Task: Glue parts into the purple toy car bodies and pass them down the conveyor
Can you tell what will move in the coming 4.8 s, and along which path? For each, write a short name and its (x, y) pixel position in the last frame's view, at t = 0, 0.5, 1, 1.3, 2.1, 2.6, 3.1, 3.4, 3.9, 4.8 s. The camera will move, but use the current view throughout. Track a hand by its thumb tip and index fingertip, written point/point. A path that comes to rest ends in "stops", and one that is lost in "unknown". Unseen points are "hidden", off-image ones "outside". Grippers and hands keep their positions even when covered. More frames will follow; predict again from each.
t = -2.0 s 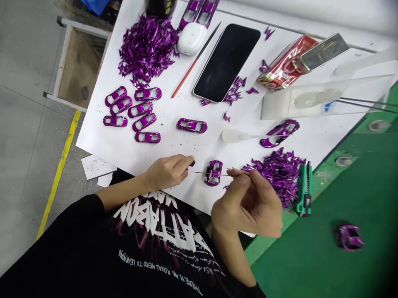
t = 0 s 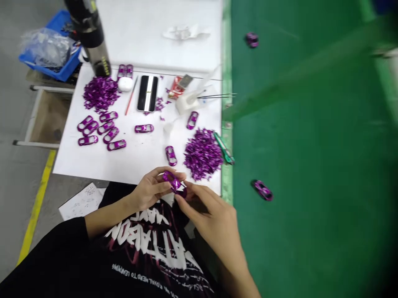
purple toy car body: (175, 183) (347, 206) hidden hidden hidden hidden hidden hidden hidden hidden
purple toy car body: (262, 190) (262, 190) (170, 155) (156, 152) (158, 150) (159, 151) (160, 152) (160, 156) stops
white glue bottle with long nozzle: (169, 130) (169, 130) (169, 130) (169, 130) (178, 145) (185, 157) (203, 129) (184, 132) stops
small purple plastic part: hidden hidden hidden hidden hidden hidden hidden hidden (187, 149) (174, 148)
left hand: (172, 184)/(174, 172) (158, 180)/(161, 172) (165, 157)/(169, 145) (155, 142)/(157, 137) (159, 145)/(159, 131) (160, 144)/(159, 132) (157, 144)/(157, 133) (156, 144)/(157, 140) (160, 149)/(158, 142) (156, 144)/(162, 139)
right hand: (175, 195)/(177, 187) (300, 193)/(292, 200) (159, 165)/(167, 162) (164, 126)/(175, 124) unknown

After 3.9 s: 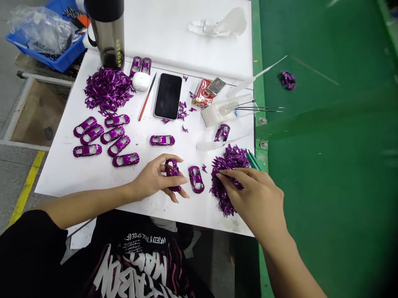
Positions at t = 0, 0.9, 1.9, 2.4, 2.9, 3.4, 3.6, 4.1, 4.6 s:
purple toy car body: (173, 174) (176, 177) (174, 172) (178, 170) (170, 230) (183, 218) (184, 222) (171, 231) (179, 167)
small purple plastic part: (218, 173) (211, 178) (176, 166) hidden hidden hidden hidden hidden hidden
left hand: (193, 180)/(183, 163) (187, 172)/(189, 160) (178, 157)/(180, 159) (177, 179)/(180, 161) (164, 256)/(162, 235) (172, 236)/(164, 229) (173, 236)/(163, 229) (158, 241)/(164, 222) (189, 177)/(190, 160)
right hand: (222, 172)/(220, 172) (211, 184)/(213, 176) (181, 171)/(174, 164) (168, 180)/(172, 171) (150, 236)/(152, 223) (158, 222)/(166, 209) (157, 220)/(164, 210) (155, 222)/(161, 221) (200, 142)/(206, 138)

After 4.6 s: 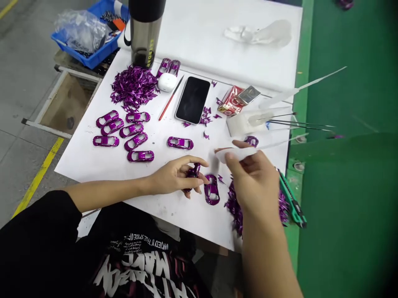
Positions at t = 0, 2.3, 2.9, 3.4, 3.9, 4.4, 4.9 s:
purple toy car body: (193, 175) (190, 168) (190, 168) (191, 167) (190, 167) (188, 165) (193, 170)
white glue bottle with long nozzle: (235, 154) hidden hidden hidden hidden (227, 148) (227, 148)
small purple plastic part: hidden hidden hidden hidden hidden (216, 157) (221, 175)
left hand: (208, 183)/(210, 167) (206, 181)/(207, 161) (205, 181)/(207, 162) (209, 183)/(209, 163) (210, 181)/(203, 168) (201, 173)/(203, 154) (208, 184)/(208, 159)
right hand: (226, 148)/(232, 146) (186, 130)/(187, 132) (137, 111)/(136, 115) (146, 103)/(143, 100) (150, 96)/(146, 105) (202, 161)/(220, 159) (213, 180)/(217, 172)

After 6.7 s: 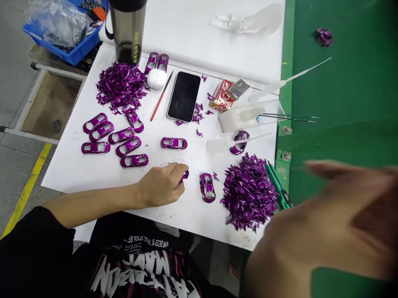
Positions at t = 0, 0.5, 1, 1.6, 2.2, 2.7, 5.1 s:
purple toy car body: (185, 175) (186, 175) (192, 185) (198, 174) (351, 216) outside hidden
purple toy car body: hidden hidden hidden (352, 270) (352, 270) (262, 223) (180, 168)
white glue bottle with long nozzle: (219, 146) (219, 146) (219, 146) (219, 146) (219, 146) (219, 146) (261, 157)
left hand: (176, 180)/(185, 173) (178, 180)/(187, 171) (199, 190)/(205, 181) (205, 178)/(201, 164) (208, 197)/(217, 180) (214, 216)/(223, 192) (196, 174)/(193, 153)

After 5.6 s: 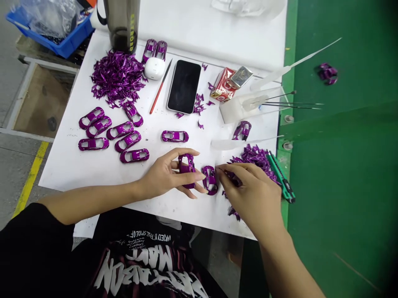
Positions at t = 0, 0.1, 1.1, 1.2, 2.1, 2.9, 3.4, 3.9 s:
purple toy car body: (187, 170) (187, 170) (186, 166) (186, 171) (165, 225) (164, 217) (163, 228) (202, 218)
small purple plastic part: (218, 170) (235, 173) hidden hidden hidden hidden hidden hidden
left hand: (212, 173)/(200, 157) (201, 157)/(201, 155) (195, 157)/(197, 157) (196, 160)/(199, 159) unknown
right hand: (224, 170)/(219, 169) (229, 173)/(229, 170) (188, 173)/(188, 161) (178, 174)/(189, 161) (165, 226)/(166, 220) (162, 220)/(169, 210) (168, 228)/(172, 219) (203, 216)/(183, 188)

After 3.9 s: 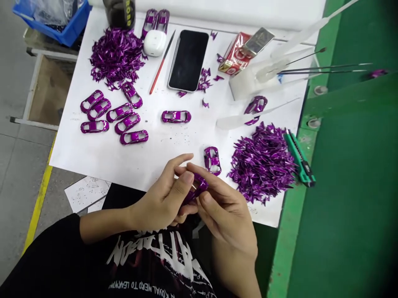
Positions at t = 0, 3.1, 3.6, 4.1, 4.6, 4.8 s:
purple toy car body: (195, 188) (187, 138) stops
small purple plastic part: hidden hidden hidden hidden (137, 89) (152, 77)
left hand: (197, 171)/(196, 158) (198, 143)/(201, 130) (196, 148)/(201, 132) (196, 147)/(202, 131) (195, 148)/(200, 132) (196, 146)/(198, 129)

